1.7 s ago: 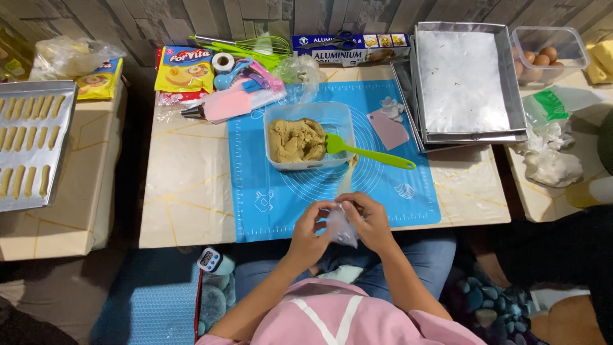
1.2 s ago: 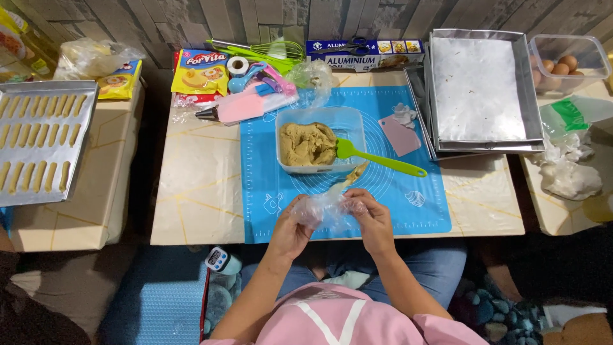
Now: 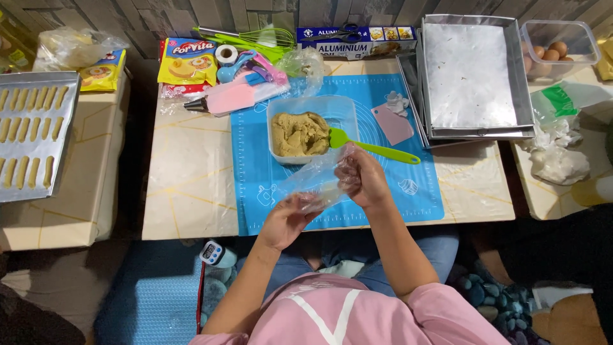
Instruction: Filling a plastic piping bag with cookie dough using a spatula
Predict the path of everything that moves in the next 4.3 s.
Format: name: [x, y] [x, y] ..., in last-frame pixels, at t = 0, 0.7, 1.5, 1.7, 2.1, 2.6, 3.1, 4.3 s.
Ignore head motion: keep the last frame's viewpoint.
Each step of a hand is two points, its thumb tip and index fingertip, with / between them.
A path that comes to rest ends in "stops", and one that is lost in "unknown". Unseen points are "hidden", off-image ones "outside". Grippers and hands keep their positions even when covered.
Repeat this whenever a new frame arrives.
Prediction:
clear plastic piping bag: [318, 182] [317, 198] [303, 169] [303, 167] [290, 177] [285, 167] [277, 165] [275, 189]
left hand: [298, 195]/[312, 197] [290, 198]/[316, 207] [296, 182]/[303, 170] [308, 183]/[305, 161] [281, 150]/[274, 146] [284, 157]/[269, 151] [289, 168]/[282, 149] [265, 171]/[279, 155]
right hand: [347, 152]/[349, 160] [329, 174]/[334, 177] [338, 193]/[335, 194] [331, 186]/[333, 191] [311, 209]/[314, 211] [331, 194]/[341, 183] [292, 186]/[289, 191] [304, 183]/[311, 183]

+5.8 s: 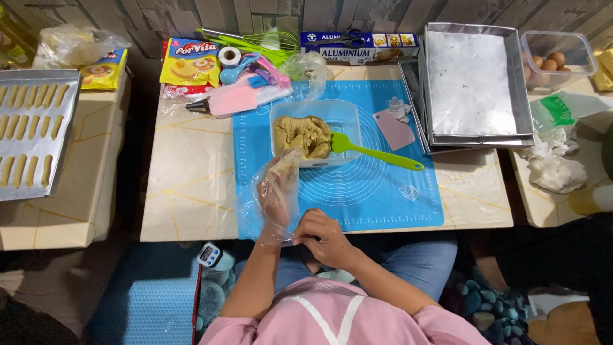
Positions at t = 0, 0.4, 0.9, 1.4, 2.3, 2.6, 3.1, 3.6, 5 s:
clear plastic piping bag: [273, 195] [268, 205] [263, 209] [254, 211] [220, 217] [217, 217] [221, 243] [232, 193] [281, 160]
green silicone spatula: [376, 154] [376, 154] [376, 154] [376, 154] [376, 154] [376, 154] [376, 154] [376, 154] [364, 154]
clear plastic tub of cookie dough: [316, 133] [316, 133] [316, 133] [316, 133] [325, 133] [345, 143] [356, 141] [356, 141] [342, 145]
left hand: [291, 168]/[289, 155] [283, 175]/[278, 162] [282, 168]/[273, 157] [253, 164]/[250, 155] [209, 183]/[215, 165] [204, 186]/[210, 167] [217, 178]/[225, 160] [214, 154]/[226, 132] [298, 126]/[284, 116]
right hand: [289, 235]/[293, 244] [294, 245]/[300, 253] [288, 255]/[298, 256] [290, 252]/[293, 252] [362, 160]/[367, 137] [384, 166]/[385, 155] [332, 293]/[309, 289] unknown

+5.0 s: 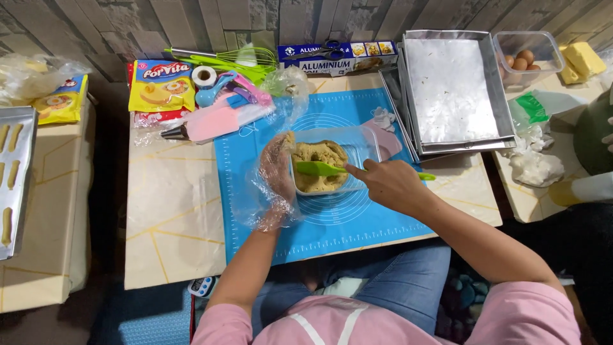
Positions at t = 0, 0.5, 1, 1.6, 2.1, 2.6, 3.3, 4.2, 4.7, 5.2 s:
clear plastic piping bag: [272, 184] [276, 183] [279, 184] [286, 180] [285, 180] [281, 181] [283, 179] [292, 148] [285, 130] [258, 158]
green silicone spatula: [359, 172] [363, 177] [365, 159] [355, 175] [358, 182] [358, 184] [358, 177] [357, 178] [358, 180] [371, 177]
left hand: [286, 147]/[271, 137] [315, 152]/[295, 135] [313, 151]/[289, 133] [313, 152]/[292, 133] [314, 151]/[292, 130] [295, 154]/[273, 135] [301, 154]/[281, 131] [291, 130]/[280, 108] [274, 108]/[271, 89] [259, 136]/[269, 113]
right hand: [376, 177]/[349, 169] [373, 181]/[353, 175] [368, 169]/[342, 165] [359, 176]/[352, 178] [354, 184]/[342, 183] [363, 186]/[352, 180] [356, 179]/[344, 172] [349, 178]/[342, 168] [358, 183]/[347, 171] [377, 188]/[369, 174]

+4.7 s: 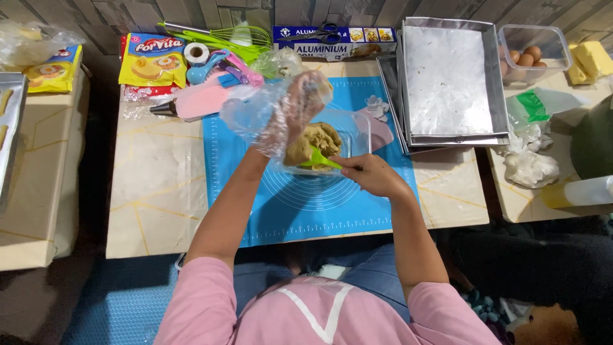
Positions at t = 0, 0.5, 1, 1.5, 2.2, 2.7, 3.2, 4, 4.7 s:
clear plastic piping bag: [276, 113] [246, 138] [265, 163] [271, 178] [270, 177] [256, 179] [257, 195] [232, 173] [275, 160]
green silicone spatula: [345, 167] [359, 165] [374, 158] [390, 150] [345, 172] [370, 168] [333, 175] [382, 154] [367, 144]
left hand: [266, 90]/[263, 70] [247, 116]/[259, 94] [317, 149]/[308, 121] [304, 162]/[310, 138] [275, 141]/[294, 136] [268, 139]/[289, 129] [279, 165]/[279, 156] [237, 149]/[244, 140] [290, 132]/[266, 123]
right hand: [346, 170]/[336, 158] [366, 177]/[358, 162] [389, 168]/[379, 153] [379, 154]/[366, 142] [360, 184]/[336, 164] [390, 187]/[374, 170] [351, 184]/[334, 171] [392, 159]/[371, 151] [367, 148]/[353, 147]

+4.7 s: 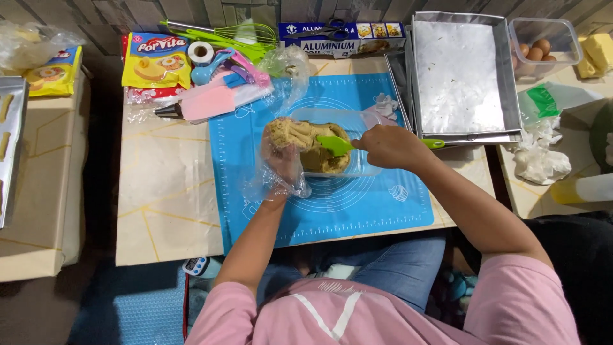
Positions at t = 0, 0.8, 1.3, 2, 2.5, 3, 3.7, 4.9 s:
clear plastic piping bag: [280, 161] [278, 161] [268, 153] [277, 164] [280, 161] [261, 154] [295, 178] [263, 191]
green silicone spatula: [375, 145] [360, 156] [382, 156] [356, 164] [351, 158] [371, 158] [348, 160] [351, 199]
left hand: [295, 133]/[270, 123] [254, 134]/[266, 122] [264, 136]/[270, 122] [286, 137]/[272, 128] [298, 139]/[284, 123] [260, 124]/[267, 118] [292, 149]/[320, 132] [261, 163]/[279, 156]
right hand: [376, 149]/[361, 148] [342, 161]/[333, 160] [378, 159]/[365, 152] [355, 170]/[342, 161] [349, 158]/[338, 160] [375, 163]/[362, 153] [359, 166]/[344, 154] [370, 209]/[337, 192]

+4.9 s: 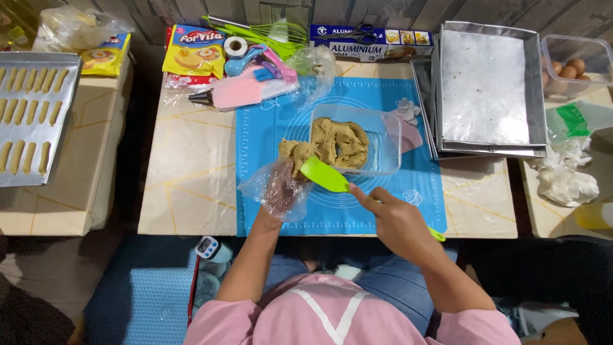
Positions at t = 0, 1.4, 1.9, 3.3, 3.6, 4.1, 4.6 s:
clear plastic piping bag: [281, 182] [290, 143] [290, 142] [287, 159] [277, 160] [258, 165] [267, 145]
green silicone spatula: [366, 196] [366, 152] [363, 158] [356, 168] [403, 179] [406, 146] [380, 137]
left hand: [282, 155]/[299, 150] [319, 134]/[305, 118] [305, 112]/[307, 106] [277, 132]/[298, 124] [273, 134]/[286, 125] [250, 140]/[263, 131] [257, 123]/[274, 117]
right hand: [384, 208]/[352, 188] [362, 151]/[355, 159] [360, 160]/[348, 156] [365, 179]/[338, 159] [402, 183]/[374, 165] [403, 148]/[380, 142] [363, 143]/[348, 142]

